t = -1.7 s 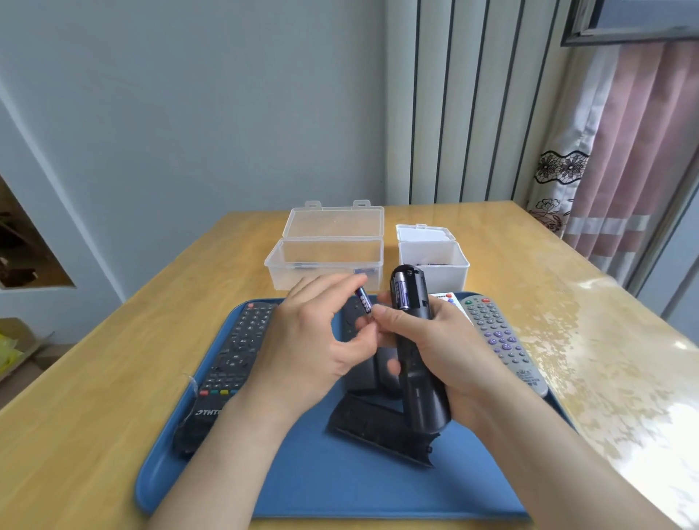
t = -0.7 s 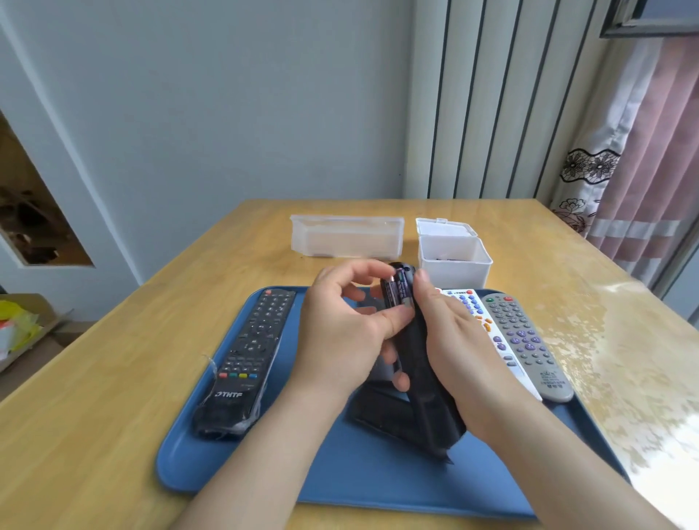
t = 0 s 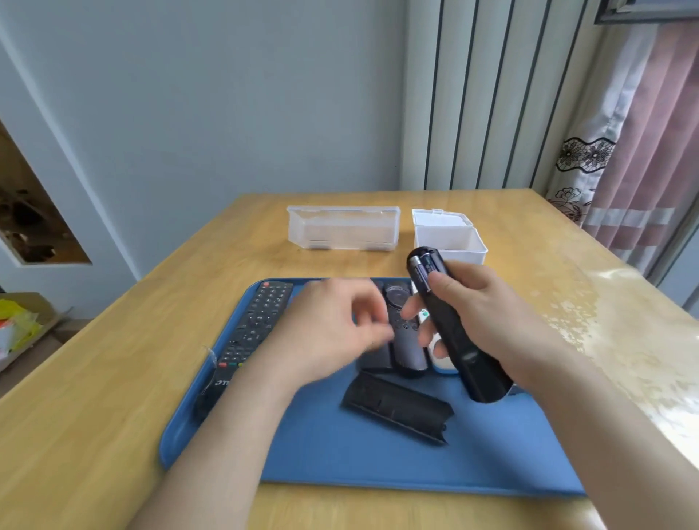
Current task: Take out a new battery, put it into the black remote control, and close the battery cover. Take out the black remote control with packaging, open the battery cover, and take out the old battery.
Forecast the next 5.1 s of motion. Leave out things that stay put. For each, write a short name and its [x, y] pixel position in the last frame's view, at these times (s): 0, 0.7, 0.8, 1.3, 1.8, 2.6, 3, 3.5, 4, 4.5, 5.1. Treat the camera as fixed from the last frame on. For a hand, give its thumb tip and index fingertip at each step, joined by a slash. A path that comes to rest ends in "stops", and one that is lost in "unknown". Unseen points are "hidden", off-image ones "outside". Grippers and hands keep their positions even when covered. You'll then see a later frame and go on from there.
slim black remote control: [457, 326] [454, 359] [454, 350] [425, 271] [423, 264] [424, 272] [422, 281] [448, 272] [446, 292] [439, 275] [340, 314]
long curved black battery cover: [398, 408] [389, 288] [386, 291] [399, 300] [400, 287] [404, 290] [408, 297] hidden hidden hidden hidden
purple AAA battery: [419, 273] [393, 328] [392, 328] hidden hidden hidden hidden hidden hidden hidden hidden
left hand: [393, 330]/[387, 318] [393, 296]/[397, 295] [394, 300]/[397, 290] [397, 296]/[410, 269] [406, 291]/[409, 245] [414, 292]/[414, 253] [412, 303]/[422, 259] [431, 331]/[449, 272] [433, 368]/[447, 293] [438, 333]/[439, 283] [316, 306]/[325, 267]
right hand: [427, 273]/[410, 284] [414, 275]/[385, 349] [418, 274]/[388, 340] [434, 258]/[417, 259] [431, 259]/[412, 268] [432, 262]/[417, 256] [434, 254]/[420, 263] [470, 238]/[452, 248] [458, 239]/[451, 219] [438, 238]/[454, 211] [371, 342]/[362, 331]

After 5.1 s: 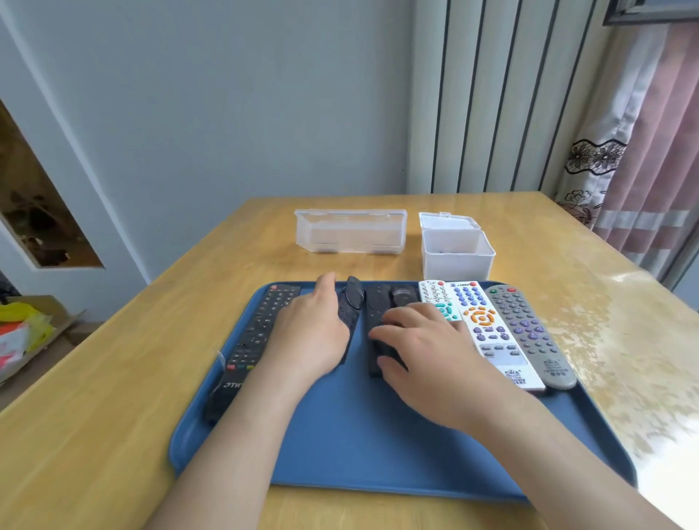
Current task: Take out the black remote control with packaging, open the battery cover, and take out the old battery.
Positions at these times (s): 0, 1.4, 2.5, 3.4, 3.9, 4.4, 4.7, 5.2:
slim black remote control: [347, 317] [348, 353] stops
plastic-wrapped black remote control: [250, 342] [380, 270] [446, 252] [433, 268] [432, 274] [432, 275] [437, 273] [427, 273]
flat black battery cover: hidden [394, 310] [419, 301] [387, 433] stops
left hand: [323, 309]/[332, 270] [370, 258]/[391, 272] [442, 310]/[434, 304] [437, 325]/[454, 282] [425, 323]/[440, 268] [414, 301]/[432, 266] [407, 301]/[423, 267] [412, 303]/[419, 280]
right hand: [378, 345]/[369, 334] [398, 279]/[377, 280] [435, 268]/[393, 267] [459, 243]/[407, 268] [461, 239]/[409, 280] [458, 242]/[405, 264] [465, 240]/[409, 267] [451, 240]/[401, 256]

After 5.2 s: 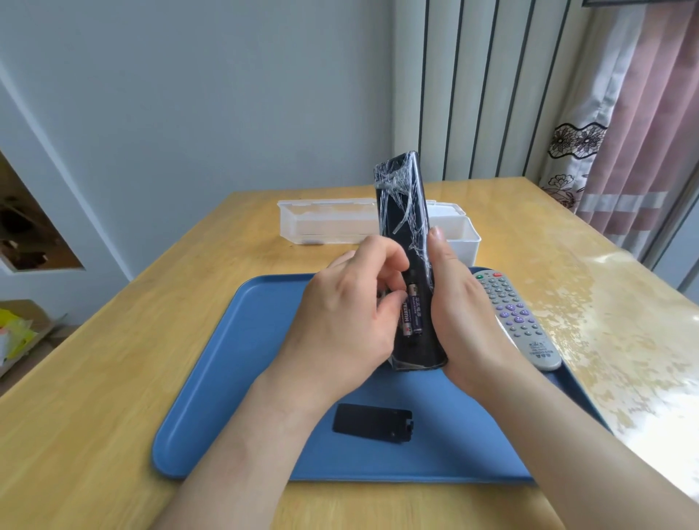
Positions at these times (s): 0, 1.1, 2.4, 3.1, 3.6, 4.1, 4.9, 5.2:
plastic-wrapped black remote control: [408, 260] [419, 268] [370, 283] [368, 245] [357, 272] [368, 312] [397, 312] [405, 306]
purple AAA battery: [405, 315] [417, 316] hidden [325, 273] [332, 273] [340, 274] [356, 276] [356, 271]
purple AAA battery: [415, 308] [427, 314] hidden [389, 288] [390, 260] [401, 254] [422, 256] [424, 257]
left hand: [397, 291]/[403, 268] [411, 327]/[411, 312] [363, 256]/[341, 208] [372, 246]/[325, 186] [386, 259]/[371, 235] [393, 254]/[395, 259] [420, 269]/[414, 251] [420, 268]/[416, 235]
right hand: [433, 225]/[384, 244] [431, 231]/[390, 266] [383, 305]/[367, 259] [394, 310]/[353, 251] [411, 260]/[397, 231] [413, 249]/[403, 256] [421, 245]/[392, 252] [425, 240]/[402, 248]

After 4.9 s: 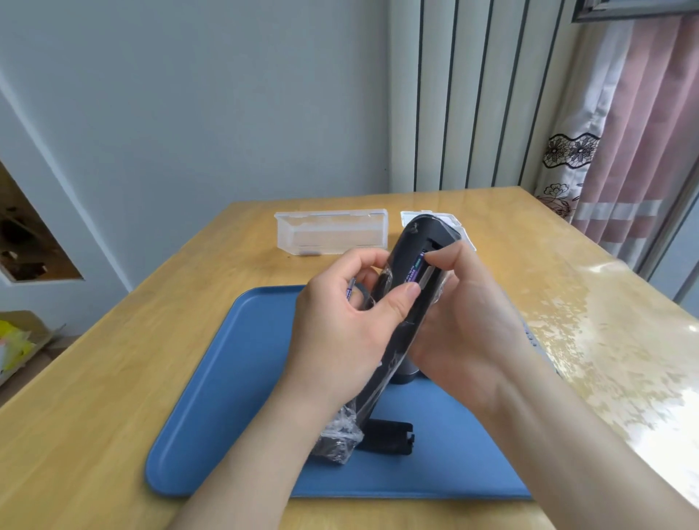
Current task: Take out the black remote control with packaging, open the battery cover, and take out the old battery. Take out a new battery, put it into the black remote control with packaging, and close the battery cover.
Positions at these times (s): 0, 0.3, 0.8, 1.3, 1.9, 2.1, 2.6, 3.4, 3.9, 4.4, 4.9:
plastic-wrapped black remote control: [391, 326] [398, 319] [406, 294] [403, 282] [389, 327] [413, 302] [424, 292] [413, 334] [513, 244] [412, 332] [412, 356]
purple AAA battery: [351, 290] [350, 285] [349, 276] [347, 268] [304, 288] [319, 289] [330, 321] [328, 211] hidden hidden hidden
purple AAA battery: [415, 270] [417, 271] [426, 274] [411, 270] [310, 270] [326, 286] [344, 313] hidden hidden hidden hidden
large clear plastic box with lid: [331, 232] [331, 232] [331, 232] [331, 232] [331, 232] [331, 232] [331, 232] [331, 232] [331, 232] [348, 227] [334, 241]
left hand: [413, 283]/[407, 265] [413, 282]/[409, 249] [415, 285]/[407, 245] [404, 275]/[406, 216] [306, 263]/[316, 249] [324, 283]/[342, 271] [366, 328]/[371, 308] [341, 215]/[352, 205] [445, 213]/[454, 218] [318, 203]/[323, 218] [316, 242]/[319, 253]
right hand: [414, 259]/[385, 267] [419, 254]/[394, 263] [428, 256]/[417, 259] [424, 262]/[386, 244] [423, 244]/[405, 252] [470, 232]/[444, 238] [455, 234]/[454, 224] [423, 305]/[396, 321] [499, 219]/[496, 223] [393, 291]/[403, 287] [381, 214]/[367, 228]

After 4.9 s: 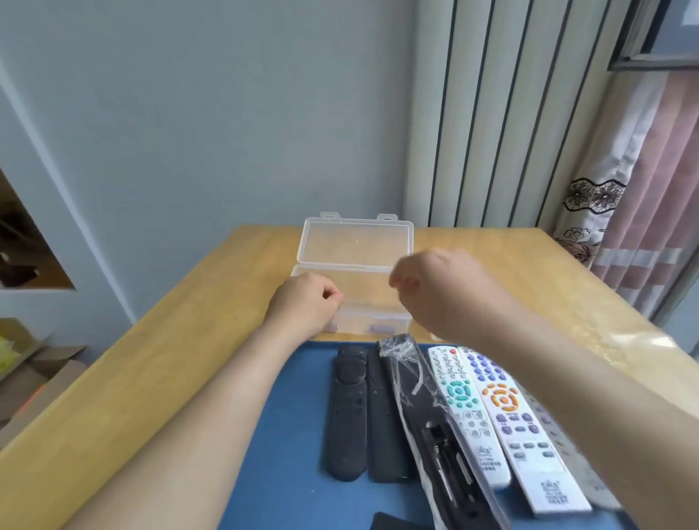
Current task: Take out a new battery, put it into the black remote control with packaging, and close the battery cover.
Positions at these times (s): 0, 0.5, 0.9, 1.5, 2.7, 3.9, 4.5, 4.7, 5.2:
plastic-wrapped black remote control: [435, 432] [435, 432] [435, 432] [435, 432] [446, 324] [453, 327] [470, 322] [460, 324] [446, 332]
purple AAA battery: hidden hidden hidden [405, 364] [421, 366] [447, 386] [489, 418] [478, 405] [464, 429]
purple AAA battery: hidden hidden hidden hidden [369, 382] [389, 398] [447, 452] [430, 431] [406, 407]
left hand: [333, 292]/[336, 303] [348, 295]/[337, 327] [349, 271]/[327, 301] [404, 328]/[439, 344] [424, 371]/[431, 359] [448, 380]/[455, 361] [498, 450]/[497, 422] [487, 432]/[490, 414] [481, 428]/[481, 410]
right hand: [414, 280]/[396, 290] [361, 319]/[366, 332] [355, 280]/[355, 286] [412, 343]/[420, 345] [468, 391]/[445, 348] [514, 340]/[444, 342] [517, 341]/[465, 342] [509, 345]/[465, 347] [489, 358]/[451, 350]

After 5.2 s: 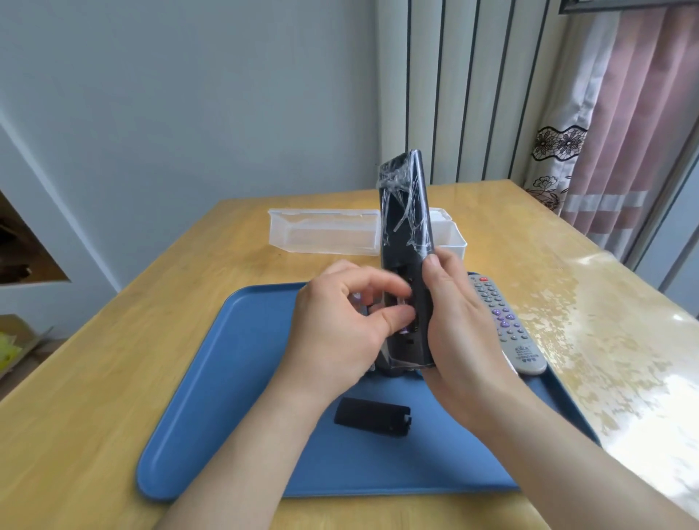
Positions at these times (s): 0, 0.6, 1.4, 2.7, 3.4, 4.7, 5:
plastic-wrapped black remote control: [406, 260] [396, 265] [399, 266] [418, 253] [406, 272] [392, 273] [379, 269]
flat black battery cover: [372, 416] [372, 416] [372, 416] [372, 416] [394, 326] [404, 313] hidden
purple AAA battery: [404, 311] [401, 303] [405, 307] hidden [419, 307] hidden hidden
purple AAA battery: [357, 301] [337, 286] [392, 288] hidden [409, 309] hidden hidden
left hand: [420, 310]/[415, 292] [348, 280]/[361, 254] [397, 277]/[388, 260] [391, 300]/[421, 277] [401, 317]/[379, 290] [410, 290]/[399, 263] [383, 261]/[377, 259]
right hand: [423, 252]/[394, 253] [389, 303]/[375, 264] [423, 253]/[379, 259] [410, 269]/[394, 255] [415, 259]/[386, 269] [418, 254]/[381, 264] [404, 254]/[364, 261]

